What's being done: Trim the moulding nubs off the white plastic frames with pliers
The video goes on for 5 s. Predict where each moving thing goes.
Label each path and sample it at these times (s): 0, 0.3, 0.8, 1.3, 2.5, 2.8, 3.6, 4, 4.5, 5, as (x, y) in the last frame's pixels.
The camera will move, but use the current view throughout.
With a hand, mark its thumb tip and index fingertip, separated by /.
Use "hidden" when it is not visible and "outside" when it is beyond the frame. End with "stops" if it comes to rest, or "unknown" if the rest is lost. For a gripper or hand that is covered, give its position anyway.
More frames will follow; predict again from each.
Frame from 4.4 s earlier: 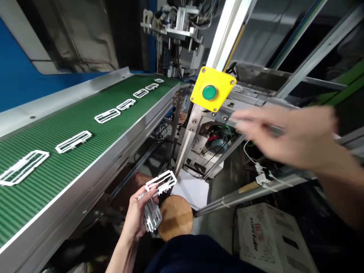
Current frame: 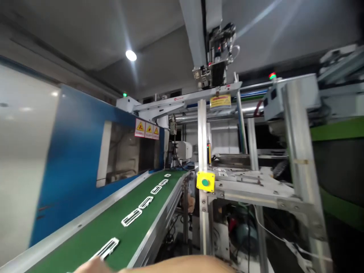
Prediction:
white plastic frame: hidden (200, 205) (207, 201) outside hidden hidden hidden hidden hidden hidden

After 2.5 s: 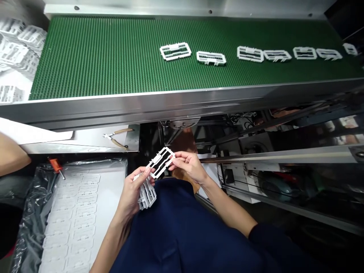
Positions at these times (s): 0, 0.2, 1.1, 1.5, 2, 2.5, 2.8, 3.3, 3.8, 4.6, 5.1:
wooden-handled cutting pliers: (118, 137) (118, 137) (118, 137) (118, 137) (119, 143) (153, 159) (140, 156) (134, 151) (140, 157) (149, 189) (147, 188)
stack of white plastic frames: (146, 195) (146, 198) (124, 206) (115, 216) (110, 226) (111, 216) (115, 213) (117, 214) (119, 213) (119, 210) (118, 209)
white plastic frame: (161, 162) (162, 163) (142, 208) (135, 217) (131, 227) (131, 219) (134, 217) (137, 217) stops
left hand: (152, 169)/(153, 171) (154, 172)/(155, 172) (136, 196)/(138, 200) (128, 203)/(131, 208) (123, 213)/(127, 217) (124, 206)/(127, 210) (127, 204)/(130, 208) (129, 204)/(132, 208) (130, 202)/(133, 207) (132, 200)/(133, 205) (131, 199)/(133, 205)
right hand: (172, 161)/(169, 159) (168, 165)/(167, 166) (145, 212)/(151, 211) (126, 183)/(135, 182) (128, 152)/(127, 137) (158, 163)/(157, 160) (141, 159)/(144, 155) (135, 155)/(142, 151) (141, 161)/(148, 154) (158, 191)/(152, 183) (155, 190)/(150, 181)

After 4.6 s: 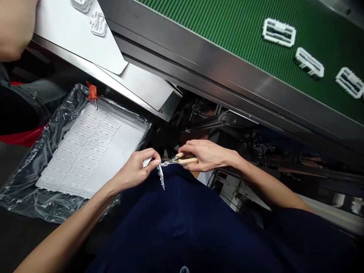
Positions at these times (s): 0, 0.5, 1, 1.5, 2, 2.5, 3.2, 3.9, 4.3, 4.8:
wooden-handled cutting pliers: (181, 159) (180, 158) (181, 156) (180, 156) (184, 152) (186, 148) (189, 158) (188, 160) (191, 147) (190, 148)
stack of white plastic frames: (147, 162) (147, 161) (147, 160) (149, 161) (149, 164) (157, 163) (153, 172) (151, 174) (151, 169) (152, 162)
white plastic frame: (161, 176) (161, 175) (161, 173) (163, 175) (162, 175) (168, 169) (161, 169) (157, 171) (158, 165) (159, 155)
left hand: (161, 160)/(159, 165) (161, 159)/(159, 165) (161, 158)/(160, 163) (163, 158)/(161, 163) (164, 158)/(162, 161) (173, 164)/(173, 155) (160, 156)/(170, 152) (157, 160)/(168, 155) (156, 153)/(166, 147) (156, 142)/(163, 138)
right hand: (187, 166)/(181, 156) (186, 163)/(181, 154) (187, 162)/(181, 152) (187, 162)/(183, 153) (188, 158)/(188, 155) (177, 157)/(179, 154) (190, 162)/(187, 154) (191, 162)/(187, 159) (188, 156)/(188, 156) (182, 155)/(185, 155)

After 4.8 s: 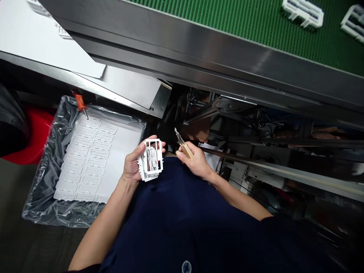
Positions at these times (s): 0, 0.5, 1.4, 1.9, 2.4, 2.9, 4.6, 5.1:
wooden-handled cutting pliers: (184, 145) (183, 143) (186, 135) (186, 137) (186, 137) (192, 133) hidden hidden
stack of white plastic frames: (147, 165) (148, 164) (155, 153) (157, 154) (159, 155) (157, 153) hidden hidden
white plastic frame: (154, 156) (154, 155) (176, 145) (177, 144) (178, 144) (181, 142) hidden hidden
left hand: (147, 145)/(155, 138) (147, 143)/(155, 136) (154, 129)/(161, 130) (158, 133)/(164, 132) (164, 138)/(167, 132) (150, 127)/(163, 131) unknown
right hand: (178, 153)/(181, 152) (176, 153)/(178, 149) (184, 142)/(176, 145) (184, 142)/(176, 146) (184, 142)/(176, 145) (189, 142)/(179, 142) unknown

